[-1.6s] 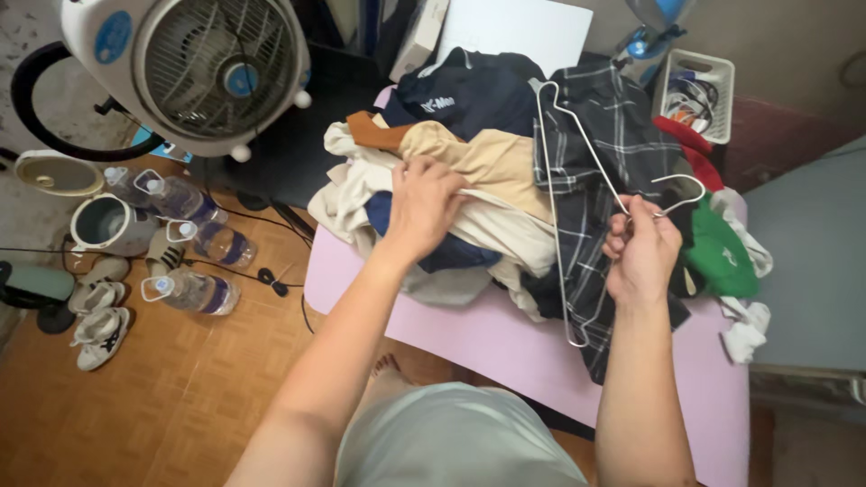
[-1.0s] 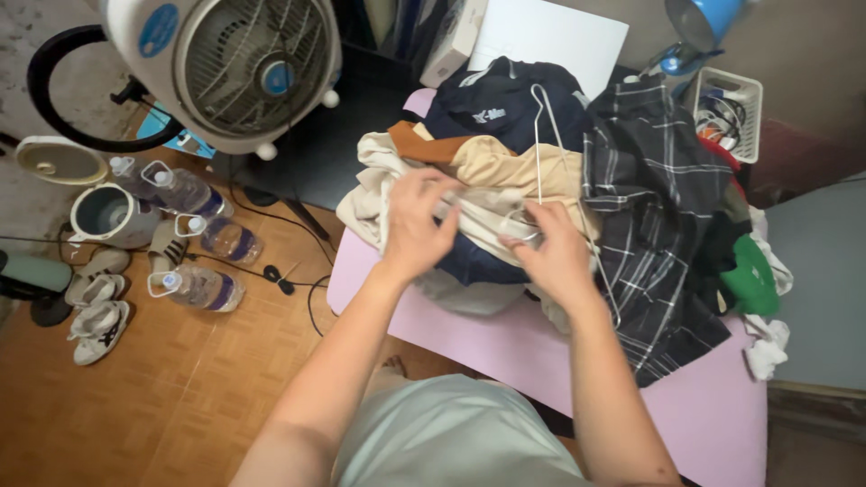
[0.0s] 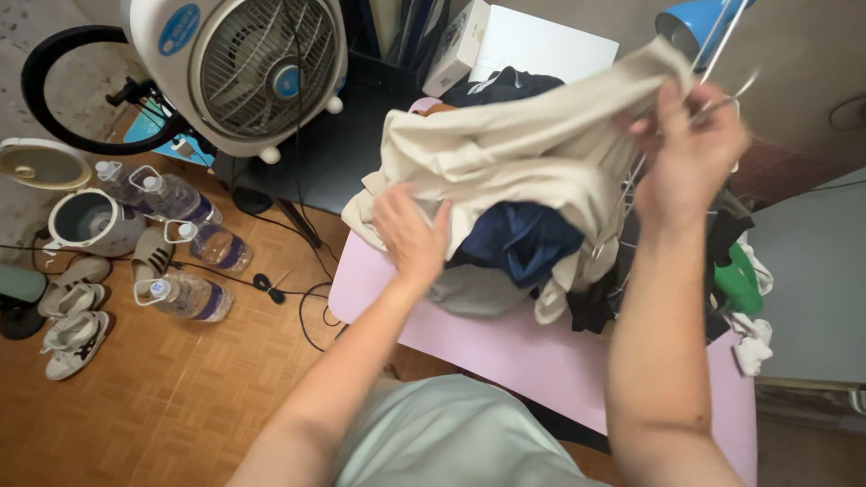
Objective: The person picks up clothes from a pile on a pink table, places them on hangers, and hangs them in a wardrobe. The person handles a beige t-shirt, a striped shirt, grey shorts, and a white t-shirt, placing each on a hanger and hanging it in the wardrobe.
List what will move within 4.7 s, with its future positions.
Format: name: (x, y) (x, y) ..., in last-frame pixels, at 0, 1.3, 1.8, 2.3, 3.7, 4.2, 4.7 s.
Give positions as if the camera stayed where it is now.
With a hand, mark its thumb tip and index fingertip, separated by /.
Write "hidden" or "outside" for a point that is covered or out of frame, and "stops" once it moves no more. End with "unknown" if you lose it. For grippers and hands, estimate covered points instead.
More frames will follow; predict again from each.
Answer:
cream beige t-shirt: (521, 156) (600, 155) (539, 187) (519, 235) (551, 254) (539, 256) (552, 268)
white wire hanger: (683, 122) (784, 183) (741, 182) (703, 182) (710, 218) (682, 200) (741, 157)
left hand: (447, 206)/(411, 186) (403, 49)/(404, 41) (335, 56)/(322, 14) (341, 214)/(332, 219) (531, 169)/(528, 158) (495, 147)/(492, 138) (524, 183)/(530, 178)
right hand: (669, 83)/(672, 81) outside outside (687, 186)/(697, 181) (700, 192)/(706, 197) (692, 188)/(688, 171) outside

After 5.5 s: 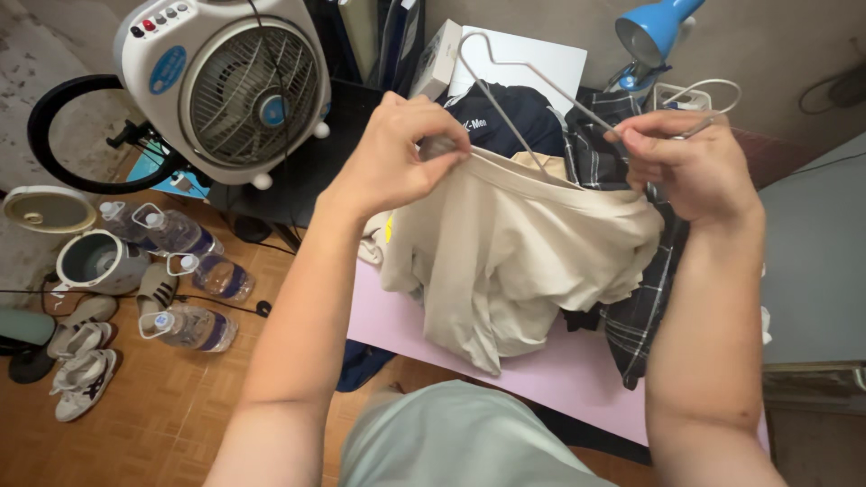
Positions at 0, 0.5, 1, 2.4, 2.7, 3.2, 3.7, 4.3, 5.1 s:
cream beige t-shirt: (507, 254) (502, 251) (507, 243) (492, 241) (488, 226) (473, 253) (478, 264) (474, 269) (473, 248)
white wire hanger: (589, 129) (594, 138) (588, 160) (499, 115) (472, 87) (496, 134) (526, 140) (526, 163) (460, 115)
left hand: (457, 159)/(456, 153) (471, 155)/(474, 153) (455, 150)/(450, 144) (453, 108)/(453, 104) (422, 87)/(427, 80) (449, 130)/(456, 125) (471, 144)/(480, 135) (479, 169)/(487, 162) (402, 116)/(415, 104)
right hand: (628, 136)/(618, 132) (659, 111)/(644, 112) (624, 161)/(615, 158) (653, 173)/(643, 178) (660, 172)/(655, 173) (629, 174)/(637, 166) (562, 162)/(622, 146) (578, 181)/(586, 181) (598, 200)/(596, 191)

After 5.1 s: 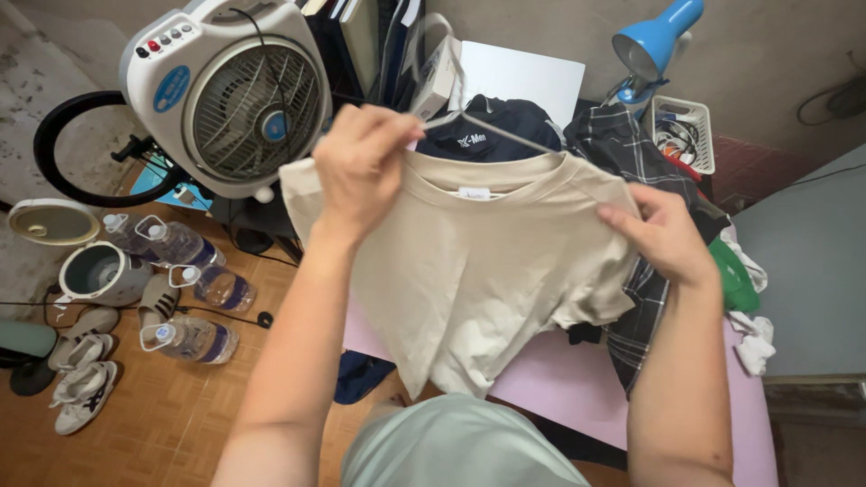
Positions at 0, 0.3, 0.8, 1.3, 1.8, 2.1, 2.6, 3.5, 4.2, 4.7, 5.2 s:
cream beige t-shirt: (474, 264) (449, 224) (380, 234) (313, 293) (196, 361) (151, 371) (83, 438) outside outside hidden hidden
white wire hanger: (460, 133) (392, 58) (305, 62) (182, 157) (42, 240) (25, 243) outside outside hidden hidden hidden
left hand: (402, 135)/(415, 124) (327, 63)/(328, 51) (247, 68)/(245, 59) (109, 169)/(103, 161) outside outside outside outside outside unknown
right hand: (598, 215)/(596, 206) (608, 259)/(604, 254) (604, 218)/(614, 197) (394, 185)/(394, 168) (220, 206)/(244, 196) (195, 197)/(221, 192) (180, 277)/(181, 284) outside unknown

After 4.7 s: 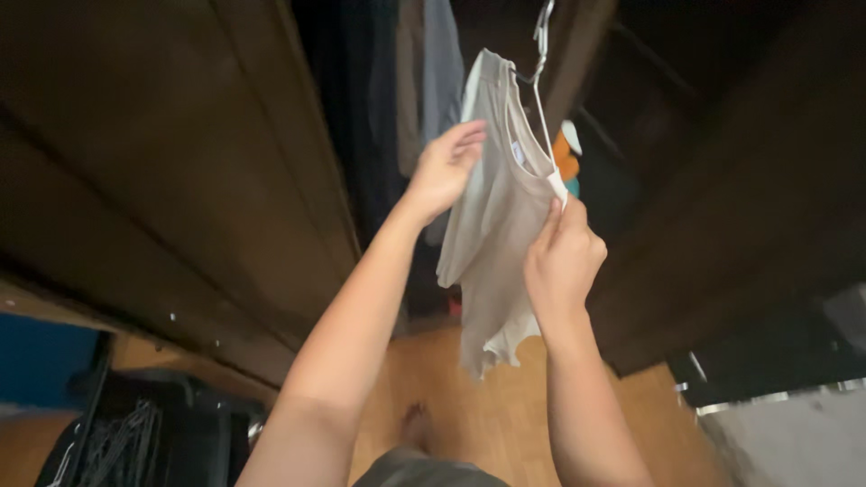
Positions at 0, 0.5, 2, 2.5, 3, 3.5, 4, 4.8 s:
cream beige t-shirt: (498, 223) (502, 149) (475, 59) (477, 89) (476, 117) (467, 64) (477, 64) (458, 69)
white wire hanger: (533, 97) (522, 27) outside hidden hidden hidden hidden hidden
left hand: (481, 146)/(482, 124) (457, 130)/(409, 90) (481, 50)/(437, 10) (465, 33)/(460, 32) (463, 32)/(460, 32) (452, 28)/(448, 28) (451, 77)/(444, 73) (435, 185)/(435, 171)
right hand: (558, 202)/(555, 200) (552, 108)/(547, 118) outside outside outside outside outside (459, 173)/(460, 175)

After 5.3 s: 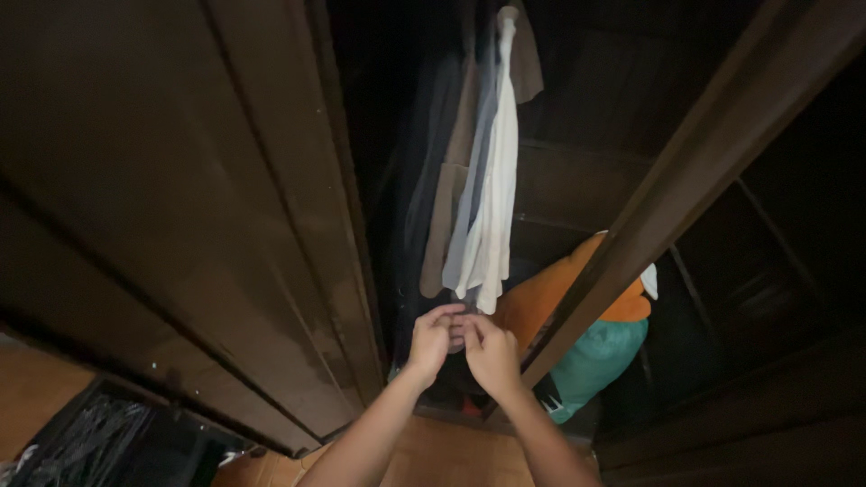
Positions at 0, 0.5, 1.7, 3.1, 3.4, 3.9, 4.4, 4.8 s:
left hand: (447, 315)/(463, 310) (388, 342)/(407, 338) outside outside outside outside outside unknown
right hand: (468, 323)/(464, 319) (411, 352)/(407, 349) outside outside outside outside outside unknown

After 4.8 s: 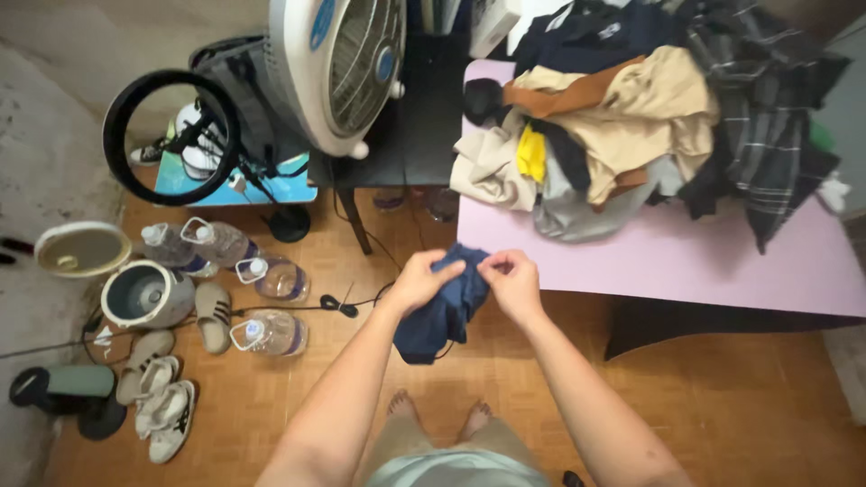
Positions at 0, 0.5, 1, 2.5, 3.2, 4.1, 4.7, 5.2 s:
navy blue shorts: (441, 306) (515, 174) (515, 64) (623, 23) stops
tan polo shirt with brown collar: (633, 115) (633, 115) (649, 108) (697, 40) (666, 65) (664, 95) (781, 43) outside
left hand: (463, 265)/(466, 263) (517, 105)/(500, 128) outside/(461, 1) outside outside outside outside outside
right hand: (480, 265)/(486, 264) (563, 191)/(566, 170) (644, 108)/(654, 80) outside outside (783, 41)/(770, 27) outside outside

